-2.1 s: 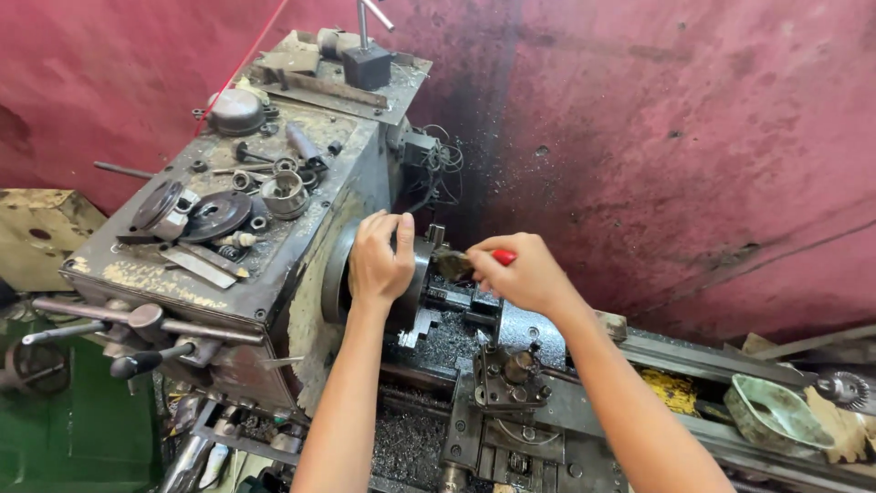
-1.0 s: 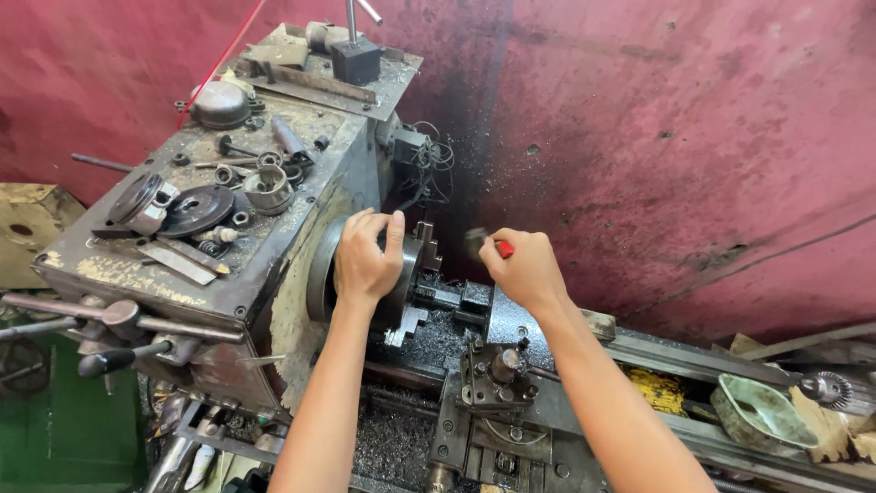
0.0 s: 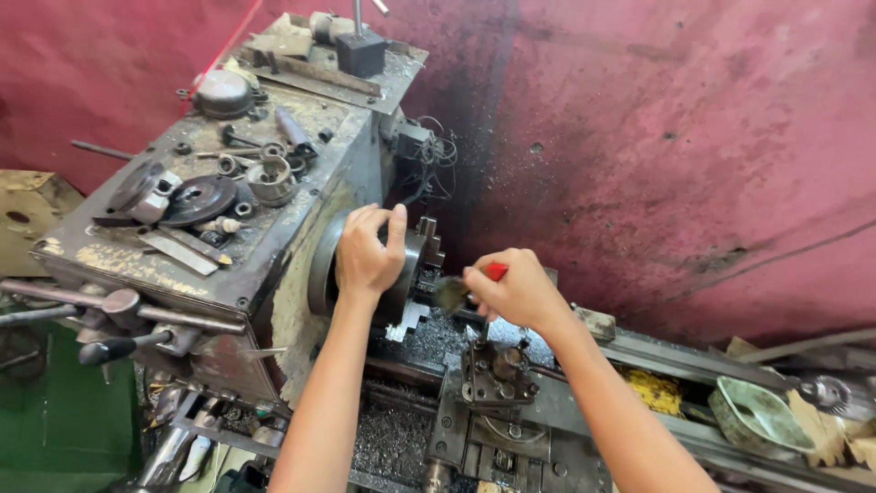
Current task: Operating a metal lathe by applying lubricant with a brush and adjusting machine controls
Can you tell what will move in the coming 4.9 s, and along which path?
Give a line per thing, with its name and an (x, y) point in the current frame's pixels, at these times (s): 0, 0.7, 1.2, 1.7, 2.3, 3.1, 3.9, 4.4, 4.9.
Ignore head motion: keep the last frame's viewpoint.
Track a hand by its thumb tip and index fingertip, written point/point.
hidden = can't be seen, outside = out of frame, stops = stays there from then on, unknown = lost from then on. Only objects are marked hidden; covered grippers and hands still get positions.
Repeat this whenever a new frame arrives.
red-handled paintbrush: (468, 285) (450, 283) (437, 315) (425, 356) (449, 352) (458, 282) (462, 286) (463, 283) (489, 280)
left hand: (401, 210)/(397, 224) (399, 210)/(394, 226) (396, 210)/(395, 228) (392, 214)/(394, 229) (404, 215)/(405, 223) (407, 214)/(407, 213) (405, 213)/(402, 212) (413, 216)/(409, 211) (433, 223)/(438, 205)
right hand: (468, 278)/(469, 295) (451, 286)/(444, 286) (434, 324)/(434, 323) (417, 363)/(421, 356) (454, 376)/(445, 352) (474, 281)/(456, 277) (479, 282)/(462, 281) (479, 279)/(463, 278) (509, 275)/(493, 274)

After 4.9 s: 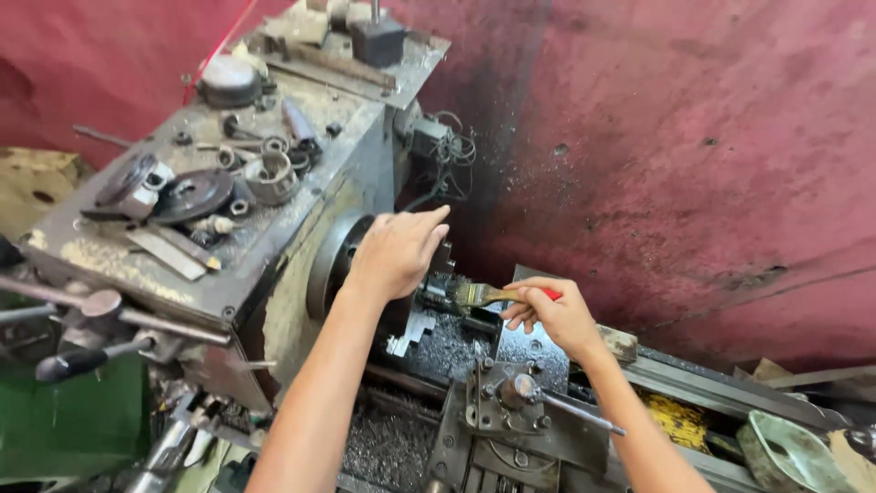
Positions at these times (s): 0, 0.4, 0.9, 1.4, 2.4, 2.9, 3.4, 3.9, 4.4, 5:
red-handled paintbrush: (498, 294) (525, 292) (522, 292) (483, 299) (458, 291) (474, 305) (457, 302) (440, 324) (438, 330) (444, 321)
left hand: (441, 229)/(448, 209) (451, 223)/(444, 224) (441, 320)/(425, 270) (388, 350)/(394, 322) (434, 251)/(444, 235) (426, 251)/(443, 234) stops
right hand: (521, 290)/(504, 287) (556, 295)/(537, 288) (561, 289)/(539, 285) (505, 294)/(490, 291) (473, 290)/(457, 290) (494, 313)/(474, 299) (472, 327)/(455, 309) (433, 375)/(443, 330) (437, 392)/(443, 349) (440, 371)/(446, 340)

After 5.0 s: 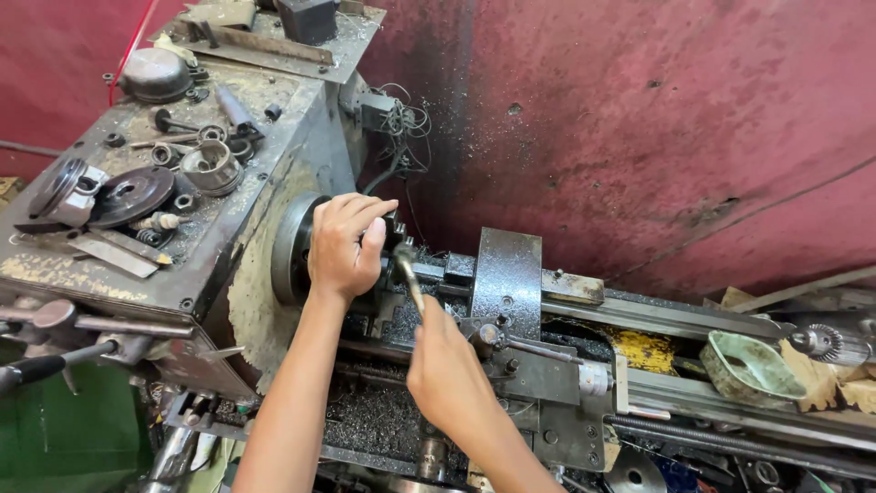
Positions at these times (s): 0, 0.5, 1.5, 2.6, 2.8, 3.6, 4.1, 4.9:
red-handled paintbrush: (413, 286) (411, 304) (405, 353) (400, 346) (410, 297) (401, 302) (404, 310) (491, 236)
right hand: (415, 332)/(418, 304) (415, 343)/(416, 313) (418, 385)/(407, 353) (406, 384)/(403, 338) (413, 345)/(416, 301) (402, 341)/(405, 307) (404, 340)/(408, 311) (505, 264)/(493, 249)

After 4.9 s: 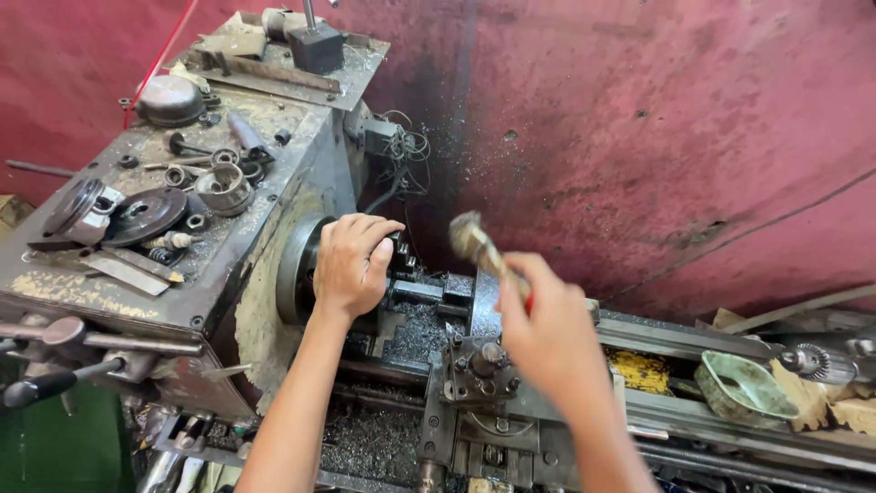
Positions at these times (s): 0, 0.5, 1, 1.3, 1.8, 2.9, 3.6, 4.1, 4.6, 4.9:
red-handled paintbrush: (490, 257) (450, 242) (453, 276) (418, 297) (413, 312) (414, 301) (431, 283) (423, 294) (429, 290) (429, 276)
left hand: (388, 242)/(404, 231) (399, 290)/(399, 248) (390, 373)/(382, 339) (360, 322)/(352, 299) (434, 203)/(427, 225) (415, 196)/(412, 222) (411, 194)/(402, 227) (407, 191)/(406, 223) stops
right hand: (503, 284)/(492, 270) (467, 241)/(464, 242) (460, 271)/(466, 272) (422, 301)/(429, 302) (418, 299)/(416, 303) (420, 288)/(421, 294) (435, 273)/(439, 280) (428, 289)/(430, 296) (430, 282)/(438, 291) (431, 270)/(440, 279)

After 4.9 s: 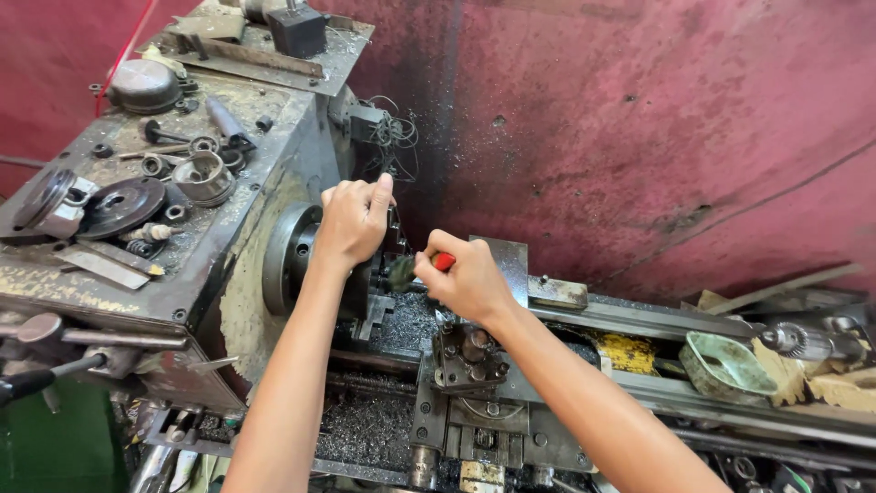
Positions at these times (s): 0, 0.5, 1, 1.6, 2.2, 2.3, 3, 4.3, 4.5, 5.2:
red-handled paintbrush: (416, 267) (431, 228) (416, 257) (413, 271) (425, 257) (419, 255) (426, 232) (449, 226) (445, 237) (408, 290)
left hand: (390, 180)/(391, 213) (378, 174)/(394, 209) (372, 172)/(393, 192) (376, 172)/(399, 207) (374, 173)/(397, 213) (376, 173)/(397, 213) (375, 175)/(395, 214) (380, 237)/(388, 223) (383, 300)/(379, 259) (381, 373)/(368, 335)
right hand: (418, 261)/(427, 269) (439, 230)/(439, 232) (420, 256)/(421, 262) (417, 269)/(415, 273) (439, 245)/(433, 251) (426, 252)/(419, 253) (430, 237)/(423, 237) (449, 225)/(448, 231) (447, 235)/(448, 241) (403, 283)/(412, 292)

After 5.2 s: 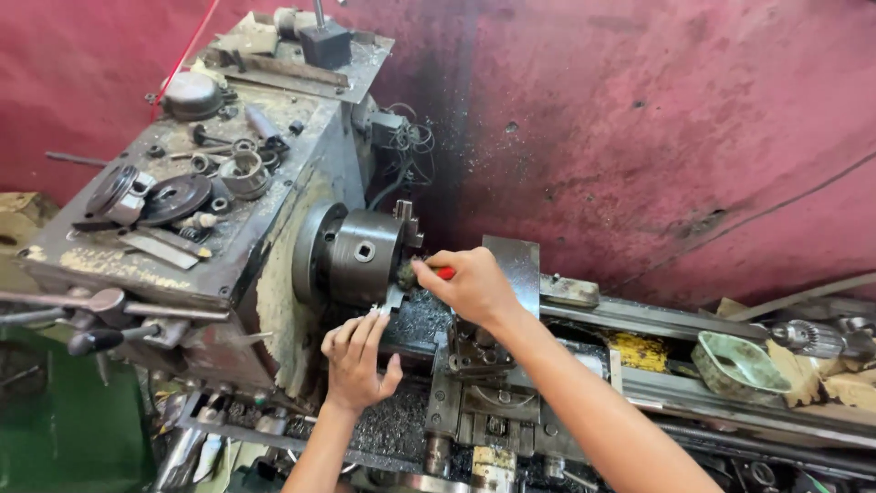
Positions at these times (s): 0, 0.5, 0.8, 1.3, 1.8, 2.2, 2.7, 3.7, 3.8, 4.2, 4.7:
red-handled paintbrush: (422, 274) (423, 281) (401, 271) (411, 243) (415, 229) (405, 238) (407, 273) (380, 250) (417, 260) (390, 286) (411, 285)
left hand: (396, 355)/(384, 318) (348, 351)/(351, 338) (379, 315)/(398, 329) (379, 314)/(404, 326) (379, 317)/(398, 322) (381, 329)/(399, 331) (382, 332)/(400, 335) (384, 331)/(398, 335) (385, 332)/(398, 334) (385, 329)/(395, 337) (387, 325)/(390, 326)
right hand: (417, 266)/(425, 276) (425, 266)/(436, 291) (406, 271)/(402, 270) (418, 240)/(416, 244) (423, 222)/(422, 231) (413, 229)/(414, 242) (413, 270)/(420, 283) (380, 248)/(383, 251) (420, 260)/(422, 266) (392, 289)/(389, 284) (420, 285)/(414, 283)

